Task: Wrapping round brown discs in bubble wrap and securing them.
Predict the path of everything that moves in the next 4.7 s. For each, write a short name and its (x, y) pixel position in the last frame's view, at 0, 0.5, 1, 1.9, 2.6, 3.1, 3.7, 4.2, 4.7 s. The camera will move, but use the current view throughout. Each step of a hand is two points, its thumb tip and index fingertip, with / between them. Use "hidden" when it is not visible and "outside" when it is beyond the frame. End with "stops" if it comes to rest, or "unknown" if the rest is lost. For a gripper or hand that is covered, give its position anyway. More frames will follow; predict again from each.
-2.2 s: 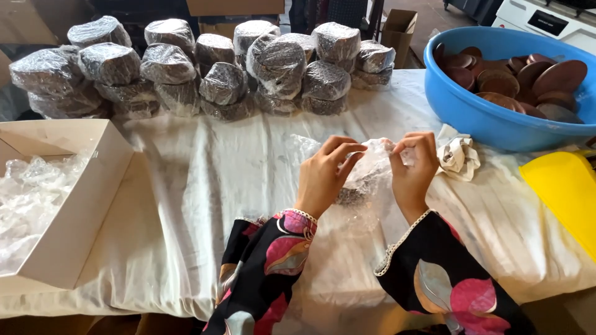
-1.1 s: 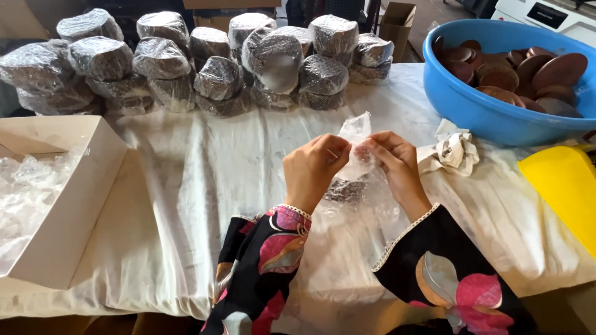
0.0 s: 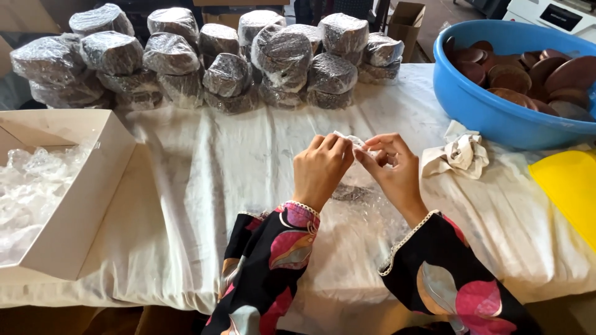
clear bubble wrap sheet: (359, 177) (359, 175) (357, 176) (355, 174) (355, 169) (364, 181) (385, 191) (394, 185) (392, 174)
left hand: (350, 148)/(345, 146) (353, 148)/(348, 149) (350, 146)/(343, 144) (361, 150)/(353, 143) (343, 144)/(344, 137) (356, 165)/(356, 155) (378, 182)/(371, 170) (372, 167)/(364, 151) (357, 146)/(351, 148)
right hand: (358, 153)/(370, 144) (373, 155)/(371, 147) (360, 159)/(360, 148) (364, 153)/(359, 135) (362, 155)/(358, 142) (371, 154)/(370, 144) (383, 146)/(381, 140) (394, 138)/(397, 127) (394, 135)/(388, 133)

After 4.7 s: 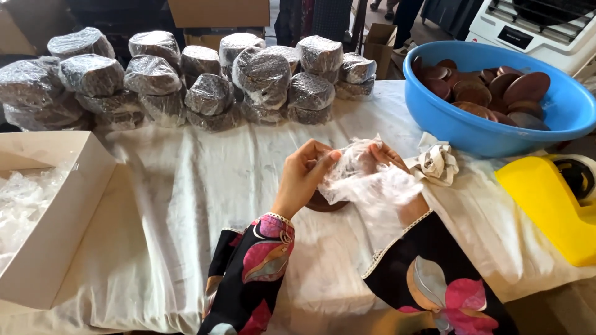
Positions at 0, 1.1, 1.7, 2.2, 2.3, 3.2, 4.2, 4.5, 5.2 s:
clear bubble wrap sheet: (371, 181) (364, 187) (359, 187) (356, 190) (356, 194) (347, 185) (363, 188) (343, 185) (344, 215)
left hand: (336, 156)/(332, 159) (333, 156)/(327, 159) (327, 158)/(319, 157) (340, 167)/(328, 147) (347, 172)/(342, 158) (313, 143)/(314, 141) (320, 164)/(314, 160) (280, 137)/(281, 139) (295, 146)/(293, 138)
right hand: (372, 145)/(367, 143) (372, 150)/(373, 148) (377, 146)/(374, 145) (372, 147)/(368, 148) (370, 150)/(365, 150) (379, 144)/(372, 151) (379, 158)/(401, 115) (392, 151)/(408, 122) (367, 172)/(361, 134)

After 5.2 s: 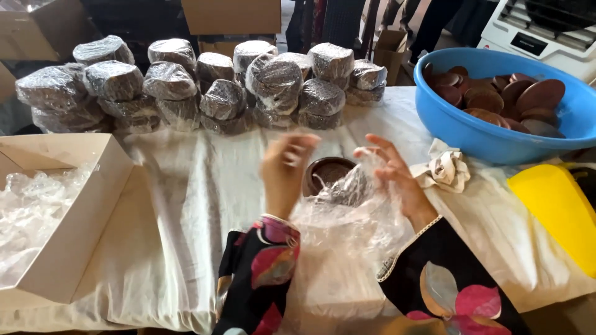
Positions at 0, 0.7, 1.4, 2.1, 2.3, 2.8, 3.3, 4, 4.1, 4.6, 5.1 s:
clear bubble wrap sheet: (354, 212) (356, 210) (355, 215) (358, 197) (361, 189) (325, 192) (172, 140) (308, 156) (316, 163) (326, 174) (315, 166)
left hand: (308, 143)/(306, 136) (350, 171)/(354, 171) (337, 164)/(344, 168) (348, 167)/(353, 164) (339, 180)/(345, 148) (280, 134)/(293, 119) (189, 108)/(191, 91) (308, 140)/(325, 135) (297, 139)/(310, 137) (289, 140)/(289, 131) (261, 127)/(269, 126)
right hand: (377, 170)/(372, 134) (366, 185)/(361, 140) (373, 170)/(379, 158) (387, 152)/(395, 140) (394, 148)/(406, 130) (376, 156)/(378, 143) (361, 154)/(359, 147) (364, 158)/(359, 154) (375, 152)/(368, 150) (385, 149)/(381, 148) (392, 152)/(389, 145)

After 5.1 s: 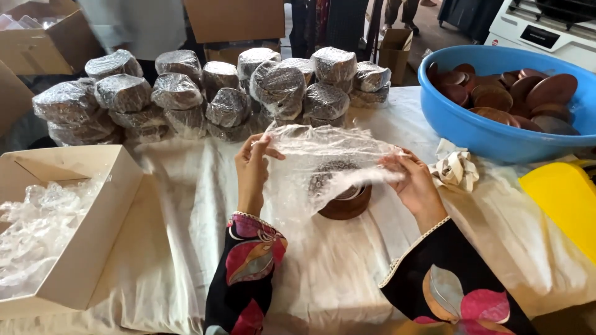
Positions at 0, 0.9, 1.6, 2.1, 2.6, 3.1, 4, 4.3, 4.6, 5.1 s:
clear bubble wrap sheet: (321, 172) (337, 195) (289, 174) (294, 185) (299, 185) (301, 189) (332, 205) (332, 205) (332, 205) (342, 210)
round brown wooden dish: (341, 190) (341, 190) (344, 188) (352, 179) (373, 157) (340, 189) (371, 161) (351, 169) (320, 145) (347, 173)
left hand: (267, 137)/(274, 136) (322, 167)/(315, 156) (311, 168)/(297, 160) (326, 175)/(298, 163) (347, 202)/(342, 181) (383, 227)/(376, 206) (354, 192)/(367, 156) (345, 187)/(359, 169) (330, 165)/(308, 138) (335, 170)/(332, 166)
right hand: (397, 156)/(393, 149) (380, 162)/(376, 156) (339, 211)/(341, 165) (346, 201)/(352, 163) (365, 173)/(383, 140) (361, 210)/(341, 171) (364, 174)/(377, 143) (358, 190)/(367, 141) (361, 178)/(372, 144) (380, 182)/(383, 164)

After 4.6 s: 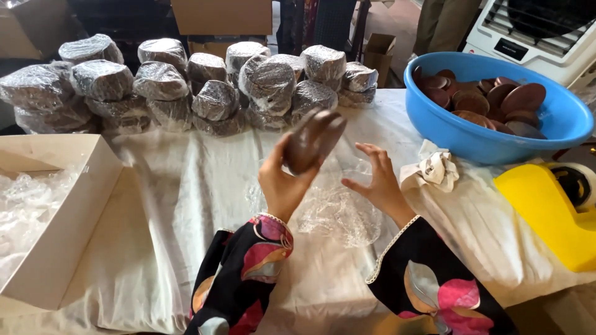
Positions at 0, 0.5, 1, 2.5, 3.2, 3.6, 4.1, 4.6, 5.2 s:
clear bubble wrap sheet: (326, 205) (331, 207) (337, 191) (352, 183) (331, 185) (334, 189) (312, 195) (306, 209) (316, 202)
round brown wooden dish: (314, 141) (337, 171) (336, 185) (329, 189) stops
left hand: (321, 163)/(299, 134) (325, 168)/(321, 164) (325, 178)/(319, 185) (352, 152)/(354, 150) (336, 155)/(336, 150) (308, 128)/(302, 131) (256, 133)/(253, 126) (27, 176)/(3, 180) (333, 162)/(325, 159)
right hand: (348, 177)/(361, 143) (366, 181)/(369, 163) (384, 152)/(380, 153) (362, 159)/(369, 149) (363, 163)/(362, 159) (367, 163)/(368, 159) (349, 171)/(348, 167) (342, 175)/(343, 171) (348, 176)/(349, 171)

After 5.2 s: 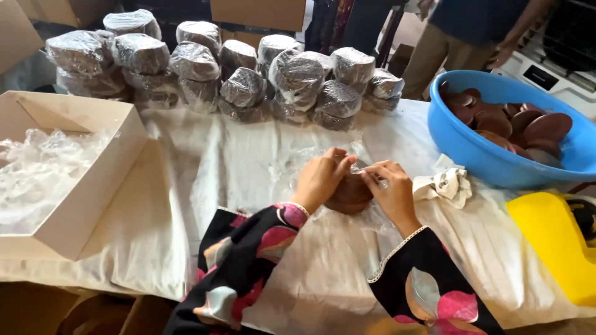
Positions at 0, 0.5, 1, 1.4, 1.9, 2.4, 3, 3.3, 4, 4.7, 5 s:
clear bubble wrap sheet: (337, 188) (336, 186) (335, 184) (329, 187) (339, 183) (342, 182) (345, 184) (343, 179) (338, 173) (335, 177) (338, 185)
left hand: (351, 158)/(344, 155) (345, 170)/(332, 149) (332, 170)/(323, 162) (268, 200)/(281, 180) (308, 163)/(308, 157) (311, 183)/(319, 163) (343, 167)/(346, 164) (337, 171)/(341, 144) (333, 170)/(331, 170) (335, 194)/(338, 179) (325, 238)/(333, 219)
right hand: (363, 173)/(365, 169) (353, 183)/(354, 168) (344, 196)/(343, 168) (341, 197)/(343, 172) (341, 197)/(342, 171) (343, 197)/(344, 171) (342, 196)/(345, 173) (341, 195)/(345, 171) (341, 195)/(344, 170) (355, 184)/(345, 172) (356, 185)/(345, 174)

